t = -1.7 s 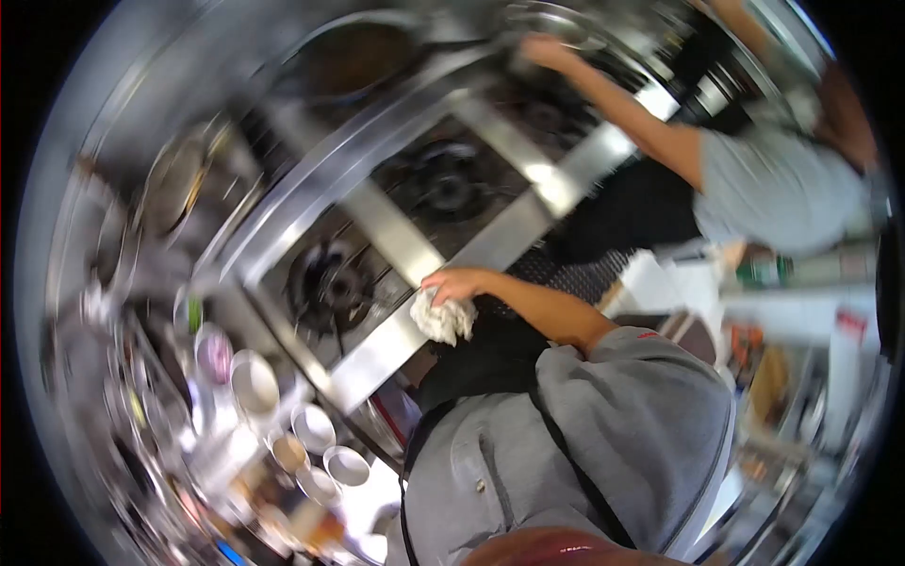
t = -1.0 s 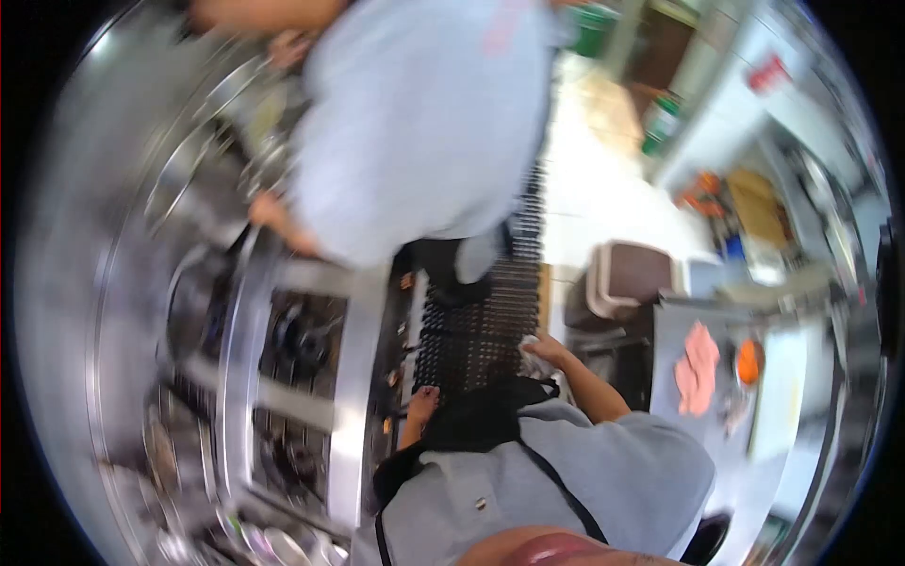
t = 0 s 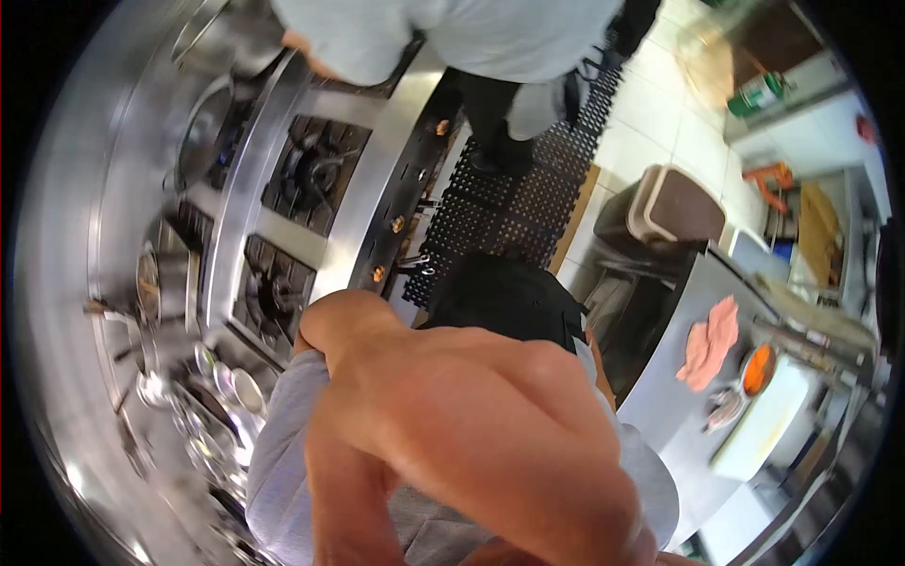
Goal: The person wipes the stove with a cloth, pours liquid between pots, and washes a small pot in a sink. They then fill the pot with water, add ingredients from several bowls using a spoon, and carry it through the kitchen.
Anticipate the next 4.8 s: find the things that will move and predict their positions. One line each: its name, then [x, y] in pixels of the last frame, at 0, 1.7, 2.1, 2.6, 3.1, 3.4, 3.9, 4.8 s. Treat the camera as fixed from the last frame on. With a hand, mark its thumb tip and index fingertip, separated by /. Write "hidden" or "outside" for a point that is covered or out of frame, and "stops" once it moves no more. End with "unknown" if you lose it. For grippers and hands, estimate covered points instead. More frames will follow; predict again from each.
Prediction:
white cloth: hidden hidden [491, 294] [437, 244] [458, 269] [463, 270] [415, 213] [309, 95]

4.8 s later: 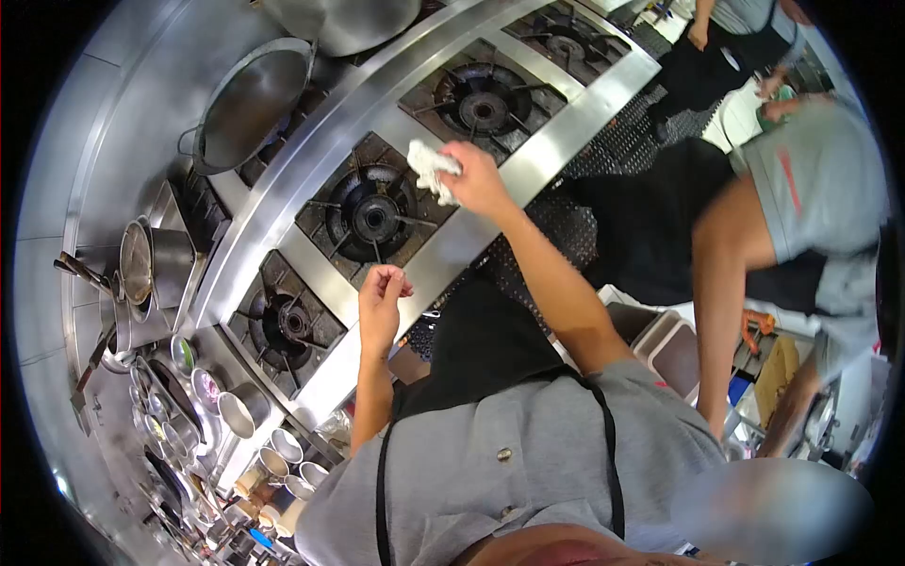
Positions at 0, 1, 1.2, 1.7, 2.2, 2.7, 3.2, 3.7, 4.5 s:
white cloth: [431, 168] [424, 23] outside outside outside [514, 4] [424, 59] [383, 90] [365, 125]
left hand: [398, 272]/[402, 275] [361, 195]/[366, 201] [364, 189]/[371, 196] [397, 121]/[402, 130] [402, 120]/[407, 127] [369, 138]/[378, 141] [325, 196]/[337, 197] [320, 226]/[332, 224] [290, 256]/[307, 255]
right hand: [439, 174]/[439, 156] [442, 29]/[424, 22] [490, 3]/outside outside outside [500, 17]/[503, 19] [407, 82]/[409, 82] [388, 81]/[383, 81] [358, 123]/[371, 118]

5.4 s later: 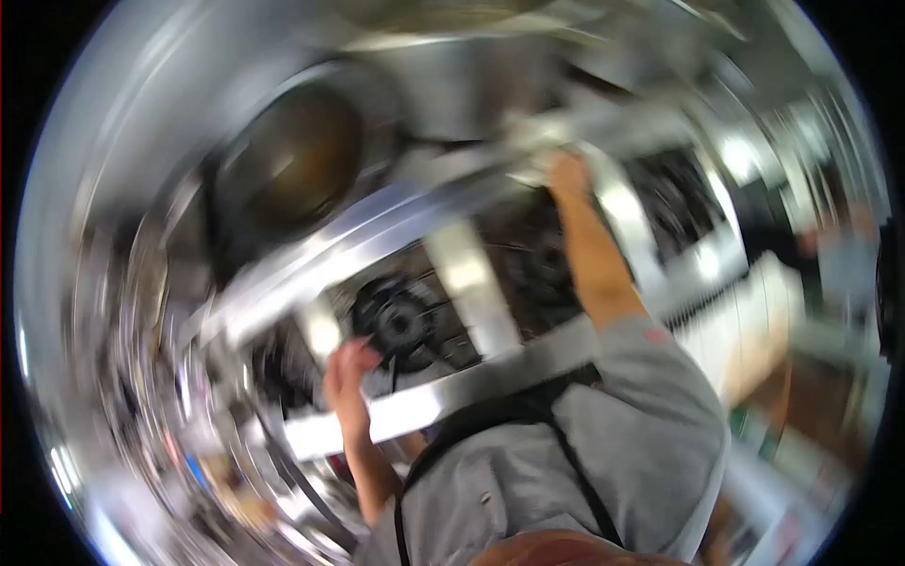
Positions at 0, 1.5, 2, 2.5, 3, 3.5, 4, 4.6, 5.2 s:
white cloth: [544, 158] [723, 203] [688, 273] [744, 260] [651, 315] [614, 186] [611, 191] hidden hidden
left hand: [354, 353]/[365, 344] [498, 290]/[506, 299] [509, 303]/[514, 311] [490, 323]/[495, 329] [474, 340]/[482, 341] [467, 391]/[474, 388] [448, 396]/[456, 394] [458, 398]/[464, 391] [424, 432]/[433, 425]
right hand: [554, 168]/[558, 172] [735, 211]/[734, 213] [683, 288]/[693, 276] [748, 262]/[750, 258] [669, 303]/[662, 287] [615, 189]/[611, 179] [618, 180]/[608, 163] [616, 241]/[613, 223] [605, 281]/[606, 262]

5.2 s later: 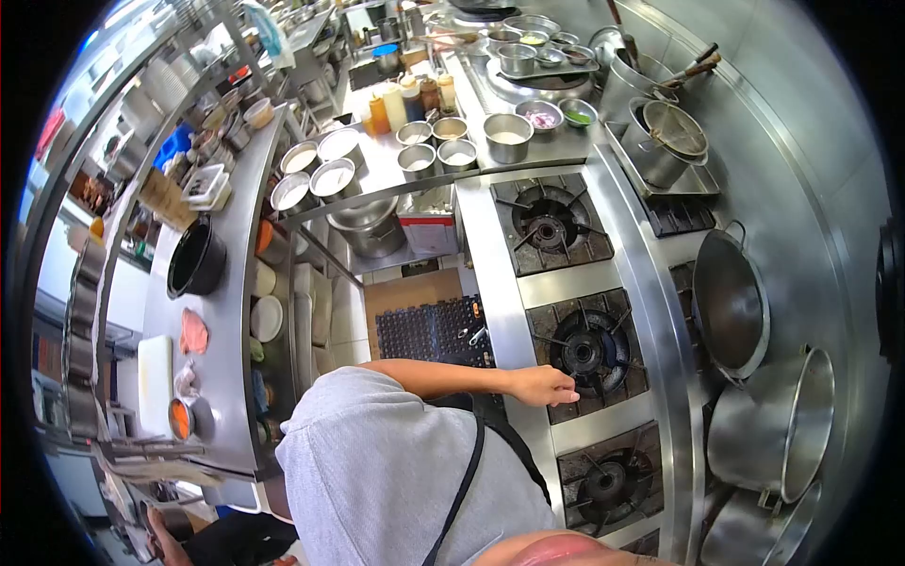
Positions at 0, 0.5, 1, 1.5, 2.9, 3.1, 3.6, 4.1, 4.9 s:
white cloth: hidden [554, 523] outside outside [521, 554] outside [543, 452] [580, 426] [476, 418]
left hand: [577, 397]/[563, 400] [567, 418]/[552, 416] [544, 532]/[535, 529] [563, 539]/[554, 535] [518, 481]/[511, 480] [509, 467]/[503, 468] [469, 432]/[465, 431] [418, 366]/[417, 360] [375, 380]/[372, 373]
right hand: [592, 524]/[606, 524] [539, 520]/[554, 524] outside outside outside/[549, 565] outside [521, 462]/[539, 464] [597, 412]/[595, 412] [474, 416]/[470, 405]

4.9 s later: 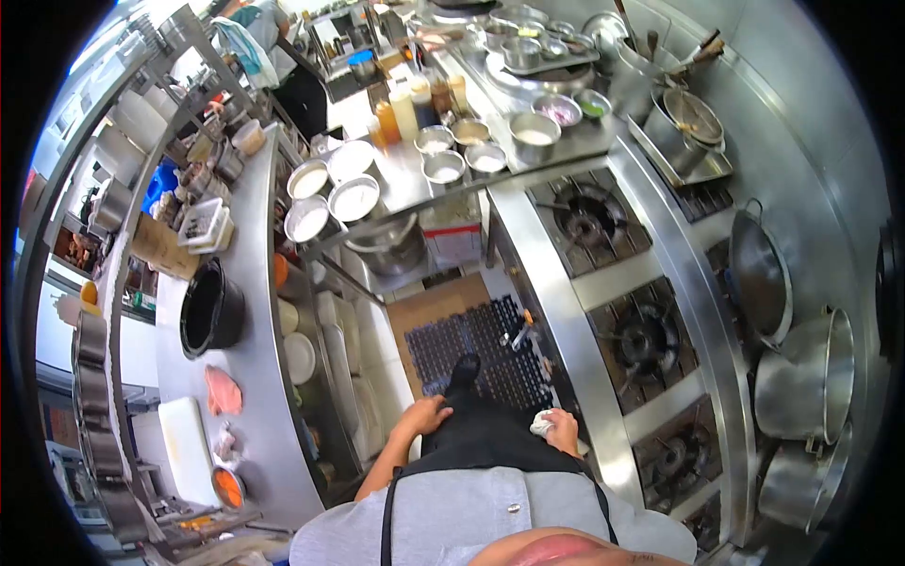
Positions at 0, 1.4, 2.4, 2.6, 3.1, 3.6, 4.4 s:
white cloth: [543, 423] [522, 203] stops
left hand: [450, 410]/[442, 403] [505, 310]/[504, 299] [600, 112]/[599, 118] [619, 114]/[618, 119] [651, 111]/[648, 113] [660, 96]/[663, 100] [636, 89]/[629, 88]
right hand: [552, 425]/[546, 415] [535, 462]/[534, 463] [657, 161]/[667, 158] [665, 170]/[671, 172] [672, 168]/[681, 166] [669, 87]/[675, 88] [651, 78]/[657, 77]

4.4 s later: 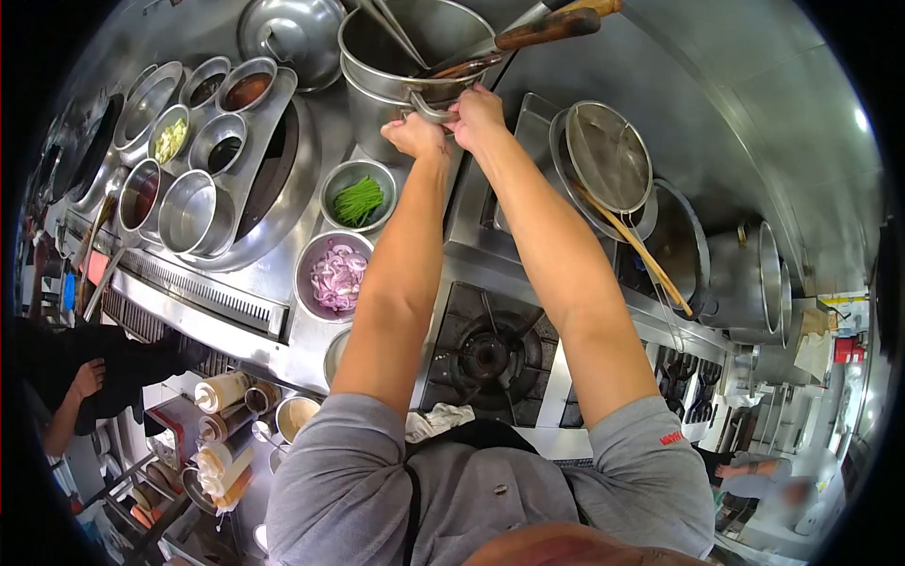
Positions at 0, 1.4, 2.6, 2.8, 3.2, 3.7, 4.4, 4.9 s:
steel pot holding ladles and spatulas: [417, 50] [459, 56] [424, 35] [448, 25] [522, 30] [515, 59] [442, 94] [576, 173]
steel stockpot with side handles: [393, 120] [430, 141] [431, 117] [436, 116] [402, 75] [290, 51] [160, 80] hidden
left hand: [414, 113]/[400, 118] [382, 115]/[373, 83] [367, 83]/[363, 69] [373, 86]/[378, 67] [342, 84]/[344, 69] [239, 105]/[225, 83] [110, 218]/[94, 197] unknown
right hand: [456, 95]/[459, 82] [530, 85]/[518, 87] [528, 12]/[524, 18] [569, 4]/[565, 10] [668, 8]/[654, 15] [616, 48]/[603, 50] [496, 101]/[486, 105] [563, 354]/[551, 327]

